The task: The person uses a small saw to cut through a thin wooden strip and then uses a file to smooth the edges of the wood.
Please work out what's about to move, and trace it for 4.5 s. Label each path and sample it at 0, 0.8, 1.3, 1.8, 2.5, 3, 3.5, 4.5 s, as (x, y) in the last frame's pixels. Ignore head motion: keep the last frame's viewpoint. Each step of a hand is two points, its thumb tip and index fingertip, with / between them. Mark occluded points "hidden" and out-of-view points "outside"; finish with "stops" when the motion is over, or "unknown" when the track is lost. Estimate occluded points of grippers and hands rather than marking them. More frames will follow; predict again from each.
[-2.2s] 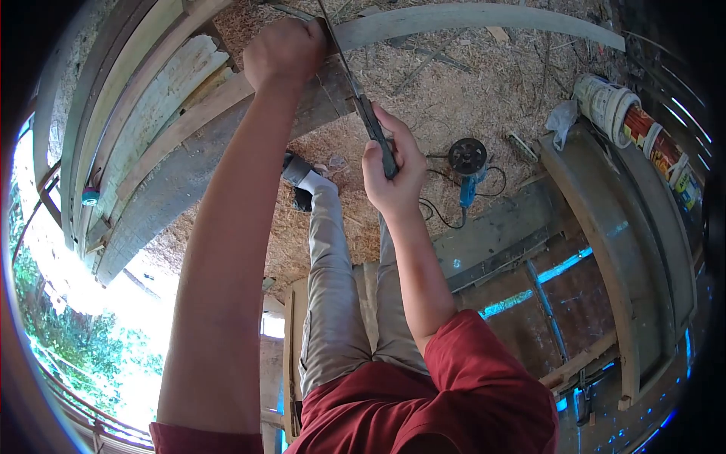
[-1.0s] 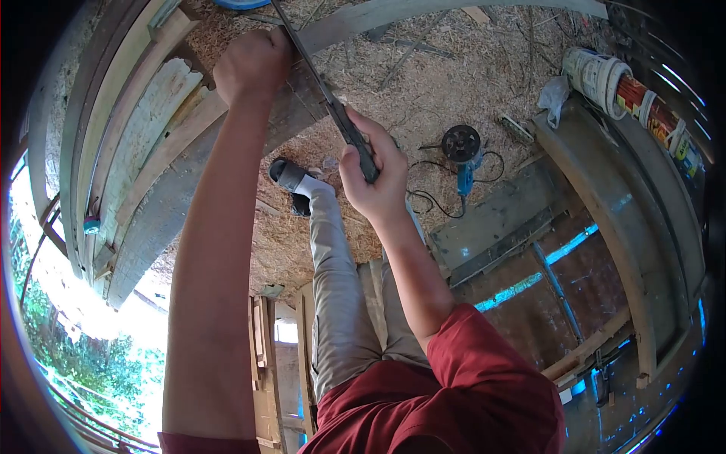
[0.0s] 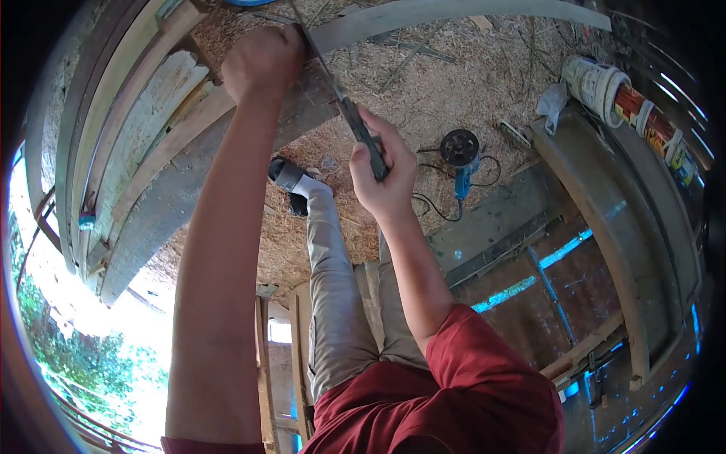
small hand saw with dark handle: (343, 99) (351, 114) (354, 120) (349, 112) (349, 110) (341, 96) (342, 100) (346, 113)
right hand: (359, 149)/(363, 111) (372, 166)/(370, 131) (374, 168)/(374, 134) (369, 161)/(370, 126) (370, 159)/(371, 122) (365, 146)/(364, 108) (365, 148)/(364, 112) (360, 167)/(364, 131)

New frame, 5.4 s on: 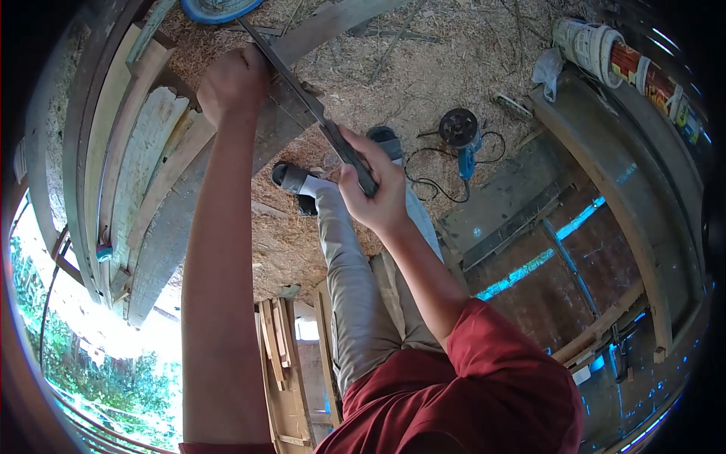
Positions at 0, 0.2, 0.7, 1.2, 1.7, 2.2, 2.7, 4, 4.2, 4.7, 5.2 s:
small hand saw with dark handle: (322, 120) (333, 133) (324, 122) (319, 115) (308, 99) (307, 99) (316, 116) (321, 119) (327, 127) (311, 108) (308, 103)
right hand: (346, 173)/(345, 136) (355, 182)/(354, 145) (342, 171)/(344, 135) (336, 162)/(336, 125) (332, 150)/(334, 112) (327, 151)/(328, 114) (340, 168)/(342, 131) (342, 163)/(341, 128) (347, 173)/(351, 136) (336, 157)/(334, 122) (330, 156)/(330, 120)

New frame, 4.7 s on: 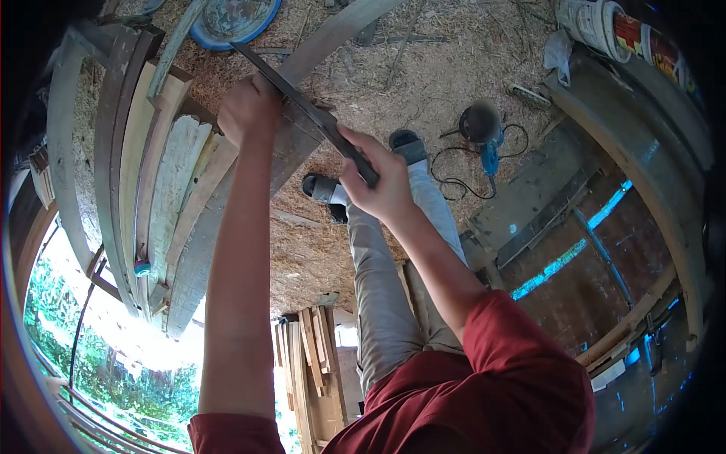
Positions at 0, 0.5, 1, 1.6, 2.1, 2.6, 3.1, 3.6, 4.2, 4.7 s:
small hand saw with dark handle: (321, 123) (318, 118) (336, 135) (336, 135) (312, 110) (310, 109) (316, 117) (336, 137) (329, 129) (311, 112)
right hand: (349, 165)/(344, 133) (344, 165)/(341, 132) (359, 177)/(358, 143) (357, 177)/(358, 143) (335, 153)/(334, 118) (341, 157)/(337, 123) (344, 164)/(342, 128) (361, 180)/(360, 146) (359, 167)/(354, 136) (346, 150)/(339, 119)

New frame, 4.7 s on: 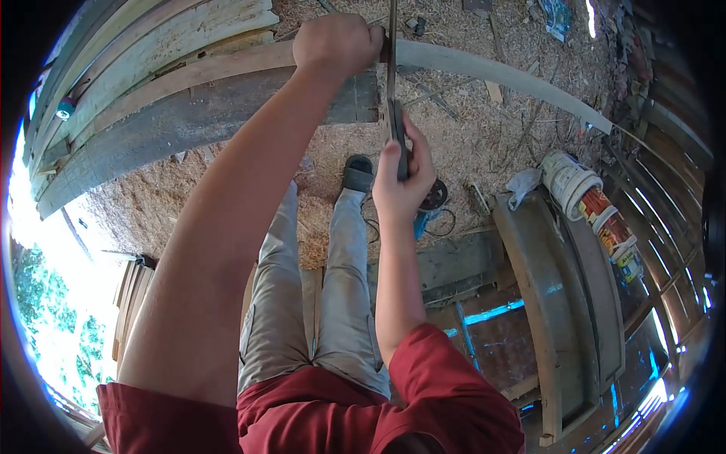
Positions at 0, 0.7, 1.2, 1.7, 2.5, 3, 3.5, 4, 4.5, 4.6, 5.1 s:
small hand saw with dark handle: (392, 98) (390, 141) (399, 202) (421, 218) (427, 239) (450, 246) (500, 279) (493, 224) (463, 205) (461, 189) (439, 150)
long thin wooden strip: (402, 52) (401, 51) (394, 50) (388, 51) (384, 63) (390, 72) (384, 73) (387, 72) (384, 74) (389, 72) (399, 53)
left hand: (369, 26)/(349, 43) (369, 26)/(348, 42) (369, 27)/(344, 39) (365, 26)/(372, 19) (375, 34)/(365, 27) (350, 79)/(337, 41) (358, 97)/(346, 48) (363, 101)/(360, 57) (359, 85)/(359, 44) (367, 86)/(366, 43) (356, 63)/(359, 36)
right hand: (392, 148)/(405, 122) (389, 186)/(400, 162) (396, 244)/(406, 222) (418, 262)/(427, 238) (422, 281)/(434, 259) (444, 289)/(456, 266) (488, 318)/(503, 292) (481, 280)/(496, 245) (448, 279)/(473, 225) (447, 262)/(472, 209) (428, 220)/(450, 168)

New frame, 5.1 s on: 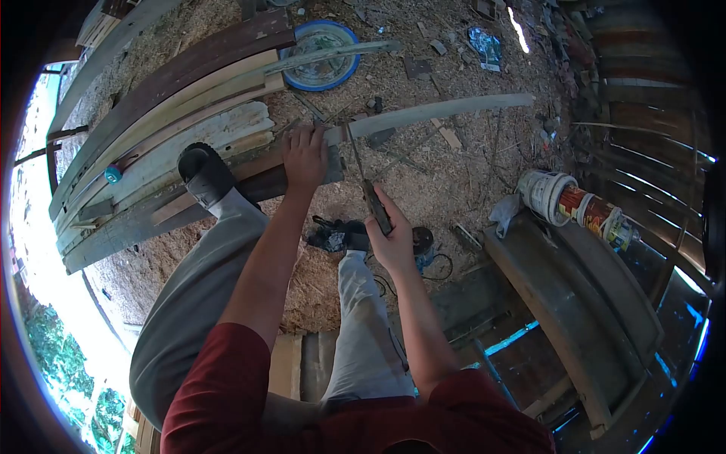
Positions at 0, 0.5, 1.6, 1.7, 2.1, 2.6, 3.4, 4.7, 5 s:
small hand saw with dark handle: (365, 178) (358, 170) (348, 145) (349, 146) (348, 147) (348, 149) (345, 146) (342, 134) (341, 138)
left hand: (321, 145)/(320, 128) (323, 138)/(325, 127) (310, 113)/(311, 125) stops
right hand: (369, 218)/(377, 187) (363, 217)/(377, 180) (360, 177)/(362, 155) (361, 179)/(363, 158) (361, 180)/(362, 158) (360, 182)/(362, 161) (355, 177)/(359, 158) (351, 160)/(354, 145) (351, 164)/(356, 147)

